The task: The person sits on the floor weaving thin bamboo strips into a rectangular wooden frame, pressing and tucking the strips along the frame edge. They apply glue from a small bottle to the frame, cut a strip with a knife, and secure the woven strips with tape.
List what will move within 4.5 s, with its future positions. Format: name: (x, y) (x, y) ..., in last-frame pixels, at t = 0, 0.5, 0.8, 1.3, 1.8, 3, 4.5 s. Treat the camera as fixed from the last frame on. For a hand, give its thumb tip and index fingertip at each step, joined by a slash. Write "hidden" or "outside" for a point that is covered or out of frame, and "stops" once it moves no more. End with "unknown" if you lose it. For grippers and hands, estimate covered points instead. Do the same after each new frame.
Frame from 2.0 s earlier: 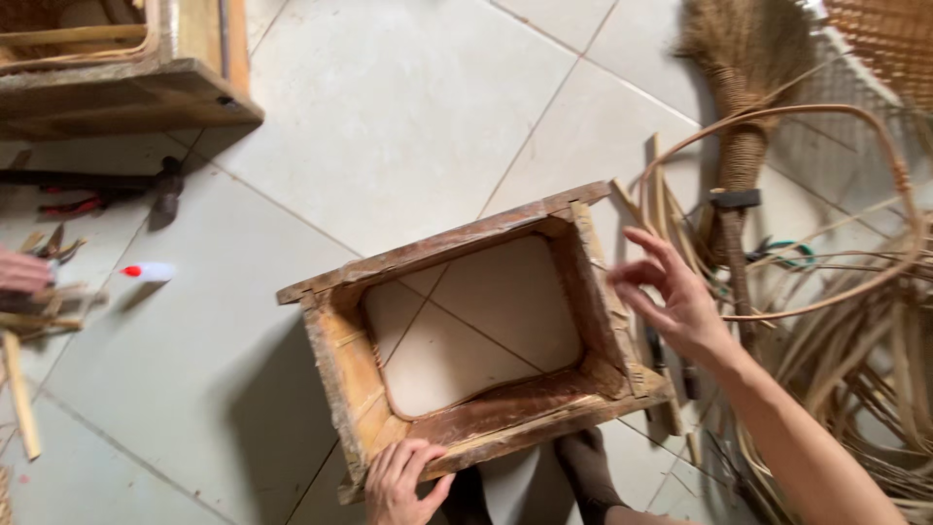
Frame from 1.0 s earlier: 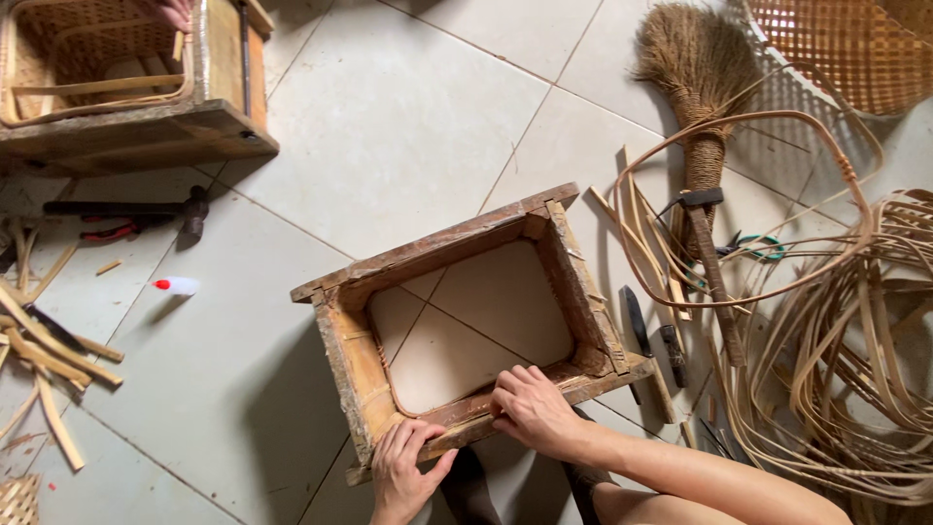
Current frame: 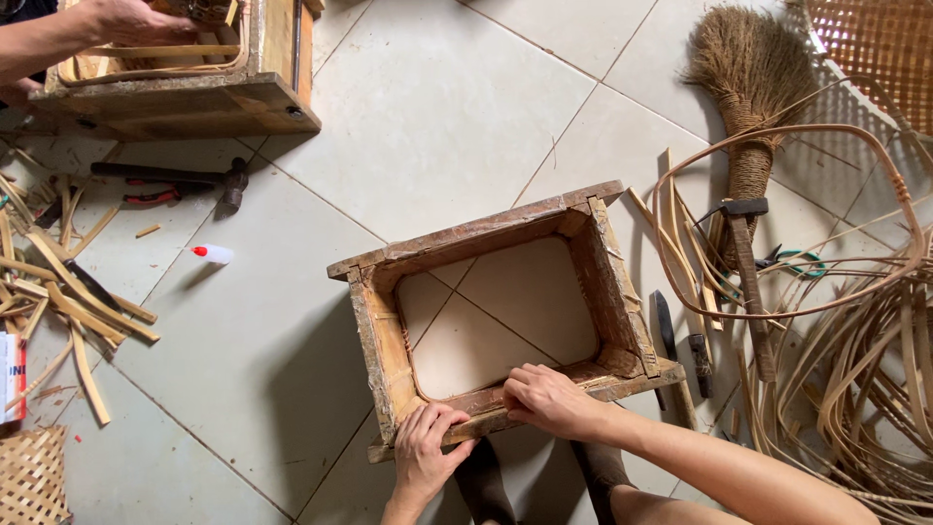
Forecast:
right hand: (511, 416)/(515, 404) (523, 420)/(523, 410) (515, 417)/(518, 401) (523, 427)/(520, 414) (540, 483)/(542, 472) (520, 364)/(524, 359) (590, 355)/(591, 351)

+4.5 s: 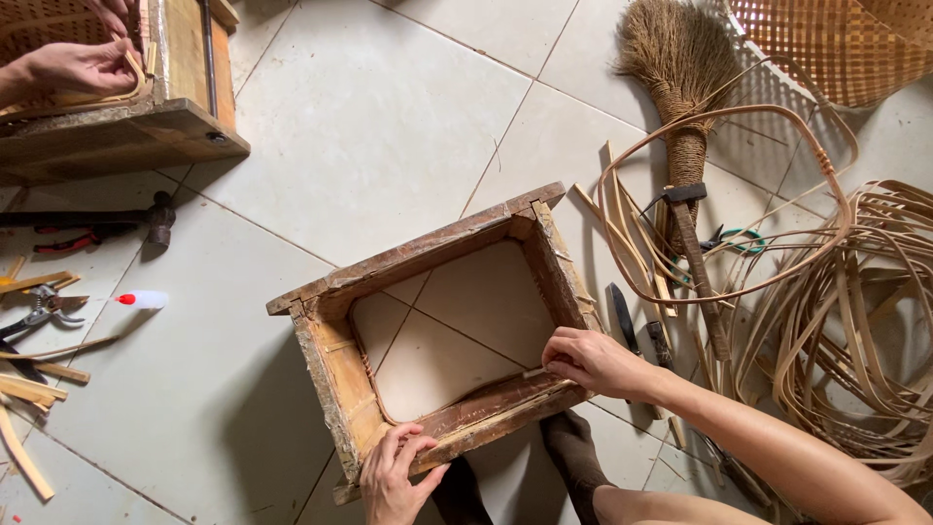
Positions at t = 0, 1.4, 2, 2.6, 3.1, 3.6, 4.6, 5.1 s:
small piece of clear tape: (534, 373) (520, 390) (502, 378) (506, 360) (500, 343) (498, 330) (485, 325) (551, 180)
left hand: (441, 469)/(429, 442) (439, 458)/(422, 431) (458, 413)/(449, 386) (501, 360)/(502, 353) (492, 349)/(491, 340) (495, 344)/(490, 324) (480, 347)/(482, 319) (481, 351)/(482, 329)
right hand: (551, 368)/(552, 363) (535, 395)/(532, 388) (525, 374)/(523, 368) (512, 362)/(508, 347) (520, 347)/(516, 330) (510, 345)/(499, 324) (500, 333)/(493, 326) (572, 183)/(561, 189)

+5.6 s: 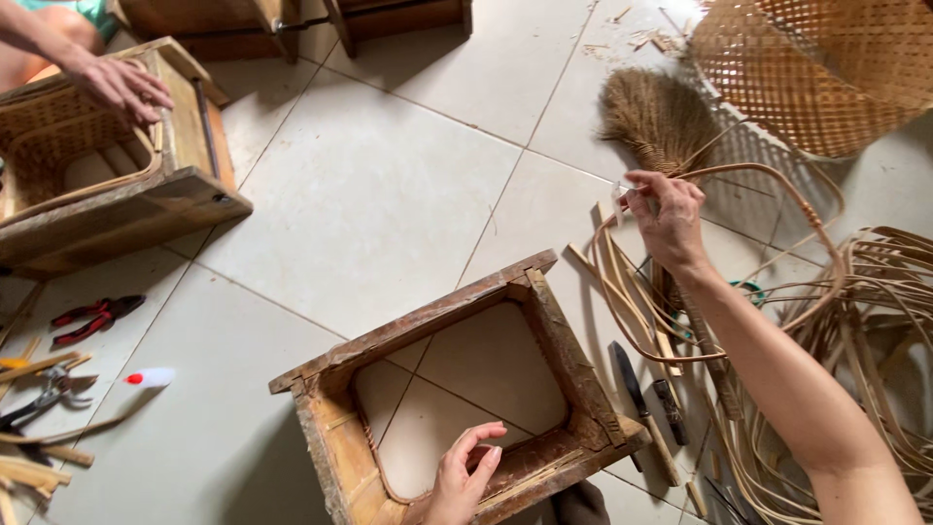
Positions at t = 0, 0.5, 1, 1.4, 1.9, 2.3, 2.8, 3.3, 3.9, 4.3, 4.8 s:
short flat bamboo strip: (542, 477) (542, 477) (542, 477) (542, 477) (542, 477) (542, 477) (542, 477) (542, 477) (542, 477) (542, 477) (521, 492)
small piece of clear tape: (621, 191) (628, 207) (621, 221) (612, 217) (606, 224) (606, 224) (606, 224) (606, 224) (606, 224) hidden hidden
left hand: (498, 450)/(501, 433) (502, 457)/(507, 442) (500, 456)/(505, 443) (500, 456)/(504, 441) (499, 459)/(502, 443) (495, 458)/(497, 442) (494, 459)/(496, 444) (494, 460)/(496, 444) (490, 462)/(492, 448) (499, 511)/(497, 489) (494, 497)/(489, 490)
right hand: (629, 194)/(630, 175) (638, 222)/(635, 198) (627, 232)/(627, 223) (619, 243)/(619, 224) (626, 254)/(637, 206) (619, 266)/(632, 210) (620, 275)/(631, 220) (622, 282)/(630, 226) (623, 300)/(619, 266) (619, 402)/(619, 370) (643, 394)/(635, 359)

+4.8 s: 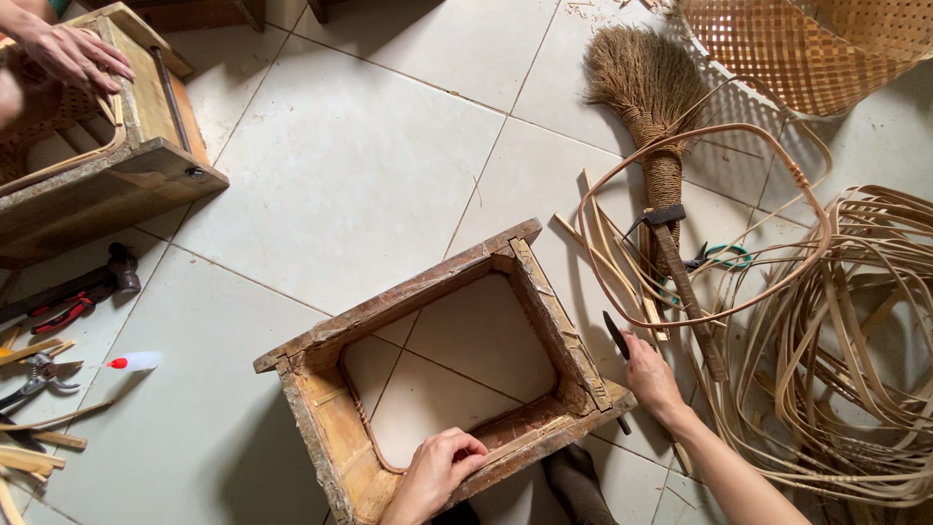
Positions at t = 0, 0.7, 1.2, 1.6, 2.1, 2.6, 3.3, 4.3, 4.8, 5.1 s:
dark-bladed knife with wooden handle: (641, 379) (680, 476) (633, 498) (629, 503) (637, 489) (615, 509) (618, 514) (625, 500) (605, 512) (598, 509)
short flat bamboo strip: (503, 452) (573, 498) (601, 493) (601, 500) (524, 505) (578, 509) (569, 515) (556, 488) stops
left hand: (483, 461)/(478, 455) (530, 448)/(531, 438) (544, 463)/(556, 449) (537, 477)/(546, 477) (480, 481)/(489, 472) (525, 477)/(536, 469) (518, 461)/(535, 474) (504, 491)/(512, 486) (523, 482)/(522, 481) (511, 494)/(516, 493)
right hand: (630, 357)/(623, 323) (653, 411)/(613, 397) (599, 465)/(580, 410) (598, 479)/(572, 429) (609, 468)/(584, 421) (585, 487)/(571, 447) (589, 474)/(548, 438) (594, 473)/(572, 447) (581, 488)/(562, 450) (591, 484)/(572, 452)

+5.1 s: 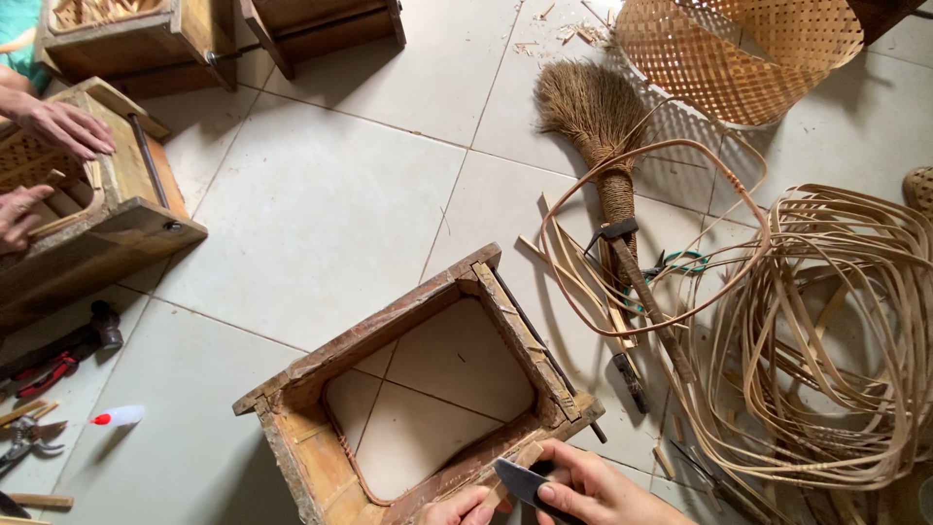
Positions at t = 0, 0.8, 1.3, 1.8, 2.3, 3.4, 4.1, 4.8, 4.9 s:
dark-bladed knife with wooden handle: (558, 506) (559, 490) (591, 466) (556, 502) (568, 474) (556, 507) (599, 469) (574, 480) (551, 496)
short flat bamboo strip: (501, 489) (507, 474) (507, 479) (508, 484) (437, 488) (512, 465) (410, 503) (453, 498) (489, 465)
left hand: (488, 506)/(494, 505) (503, 491)/(508, 478) unknown
right hand: (555, 485)/(538, 457) (538, 481)/(523, 438) (565, 457)/(541, 425) (538, 492)/(519, 456) (560, 460)/(529, 430) (535, 495)/(518, 463) (573, 451)/(547, 411) (554, 471)/(525, 432) (531, 482)/(504, 448)

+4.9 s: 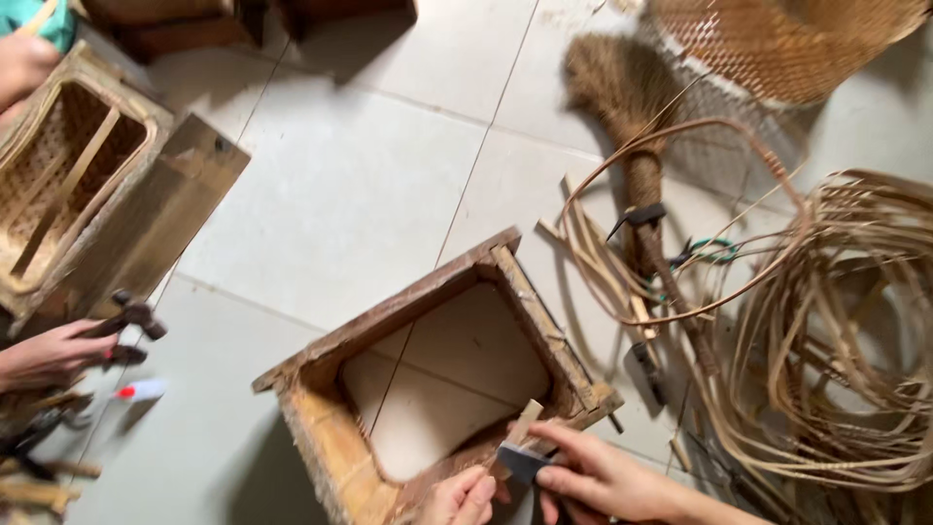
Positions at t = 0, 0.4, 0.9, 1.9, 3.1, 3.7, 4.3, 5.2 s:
dark-bladed knife with wooden handle: (569, 489) (654, 459) (647, 434) (555, 423) stops
short flat bamboo strip: (503, 452) (491, 496) (455, 461) (443, 466) (433, 425) (440, 422) (469, 447) (452, 460)
left hand: (493, 484)/(502, 501) (468, 493)/(471, 505) (439, 480)/(445, 452) (455, 478)/(448, 452) (420, 450)/(427, 438) (429, 446)/(438, 433) (450, 479)/(460, 447) (408, 500)/(398, 469)
right hand: (547, 474)/(520, 437) (618, 421)/(598, 399) (636, 391)/(638, 392) (484, 451)/(469, 425) (525, 347)/(521, 316) (547, 333)/(553, 338) (498, 445)/(483, 431) (496, 440)/(482, 430)

